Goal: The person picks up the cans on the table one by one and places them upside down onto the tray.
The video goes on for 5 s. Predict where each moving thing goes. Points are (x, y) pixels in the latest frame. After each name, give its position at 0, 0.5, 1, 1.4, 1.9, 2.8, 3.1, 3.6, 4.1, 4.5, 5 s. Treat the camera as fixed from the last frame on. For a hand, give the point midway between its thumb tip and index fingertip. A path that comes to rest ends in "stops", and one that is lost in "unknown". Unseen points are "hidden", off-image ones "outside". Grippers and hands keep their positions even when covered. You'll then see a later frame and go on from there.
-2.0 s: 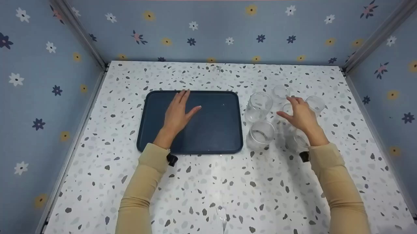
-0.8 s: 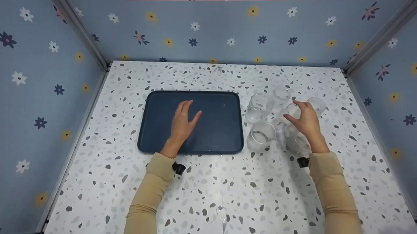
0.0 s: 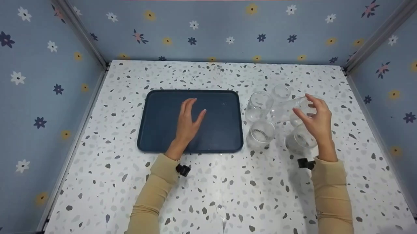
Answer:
tall slim clear plastic can: (291, 110) (282, 109) (268, 109) (258, 111) (248, 112) (239, 115) (238, 115) (237, 115) (232, 113) (220, 109) (207, 107)
left hand: (197, 102) (202, 104) (204, 105) (207, 106) (211, 107) (215, 108) (215, 108) (214, 107) (210, 106) (201, 103) (190, 99)
right hand: (295, 99) (290, 100) (279, 101) (269, 103) (260, 104) (252, 106) (252, 107) (249, 106) (249, 106) (249, 110) (248, 118)

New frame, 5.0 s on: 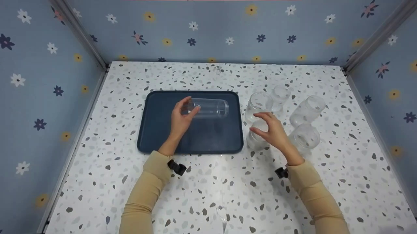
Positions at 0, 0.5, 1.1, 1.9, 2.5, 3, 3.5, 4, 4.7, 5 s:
tall slim clear plastic can: (207, 108) (197, 106) (184, 103) (169, 98) (161, 96) (158, 95) stops
left hand: (190, 100) (183, 98) (173, 91) (161, 84) (154, 82) (154, 81) (154, 81) (155, 80) (162, 77) (173, 80)
right hand: (248, 119) (250, 124) stops

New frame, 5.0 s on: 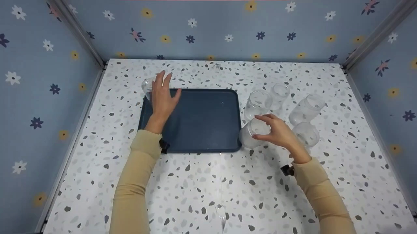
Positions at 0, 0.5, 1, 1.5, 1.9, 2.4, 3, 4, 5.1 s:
short wide clear can with sticker: (255, 133) (246, 127) (237, 123) (232, 124) (230, 126) (226, 128) (217, 124) (206, 105) (195, 98)
left hand: (171, 78) (185, 87) (195, 96) (211, 111) (214, 116) (214, 119) (208, 113) (199, 93) (193, 85)
right hand: (249, 123) (247, 118) (245, 114) (243, 114) (240, 116) (238, 118) (238, 113) (246, 95) (244, 95)

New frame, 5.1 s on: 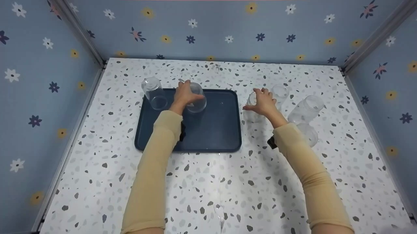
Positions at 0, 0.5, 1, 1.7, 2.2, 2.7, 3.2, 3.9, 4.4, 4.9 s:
large wide clear plastic can: (257, 107) (257, 107) (257, 107) (257, 107) (257, 107) (257, 107) (253, 105) (240, 101) (235, 104) (237, 105)
left hand: (192, 85) (193, 85) (195, 85) (195, 84) (196, 84) (193, 75) (200, 75) (212, 84) (215, 90) (218, 91)

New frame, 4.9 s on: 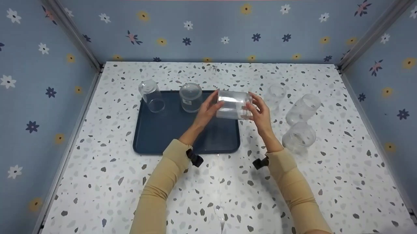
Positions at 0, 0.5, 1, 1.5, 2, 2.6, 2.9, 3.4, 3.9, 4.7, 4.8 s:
large wide clear plastic can: (234, 105) (232, 106) (227, 102) (225, 99) (224, 99) stops
short wide clear plastic can: (299, 138) (299, 138) (299, 138) (299, 138) (299, 138) (299, 138) (299, 138) (299, 138) (298, 138) (287, 135) (283, 133)
left hand: (215, 92) (217, 94) (217, 90) (220, 88) (221, 88) (223, 88) (225, 86) (224, 87) (225, 86) (226, 84) (225, 83)
right hand: (243, 95) (244, 96) (252, 101) (259, 110) (275, 114) (286, 118) (288, 120) (290, 123) (291, 124) (283, 121) (280, 120)

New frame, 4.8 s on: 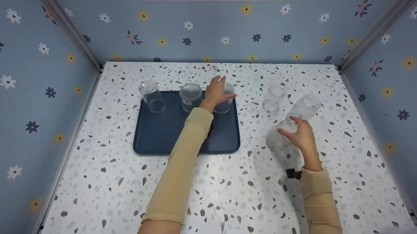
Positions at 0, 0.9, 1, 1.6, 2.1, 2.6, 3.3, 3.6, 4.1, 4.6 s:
short wide clear plastic can: (283, 134) (257, 124) (254, 123) (240, 125) (232, 125) (226, 125) (220, 126) (214, 127) (199, 126) (185, 128)
left hand: (226, 83) (220, 80) (220, 82) (221, 104) (217, 115) (211, 119) (208, 120) (204, 121) (190, 120) (178, 120)
right hand: (280, 120) (259, 112) (257, 112) (244, 113) (237, 113) (232, 113) (234, 103) (241, 95) (253, 84) (265, 82)

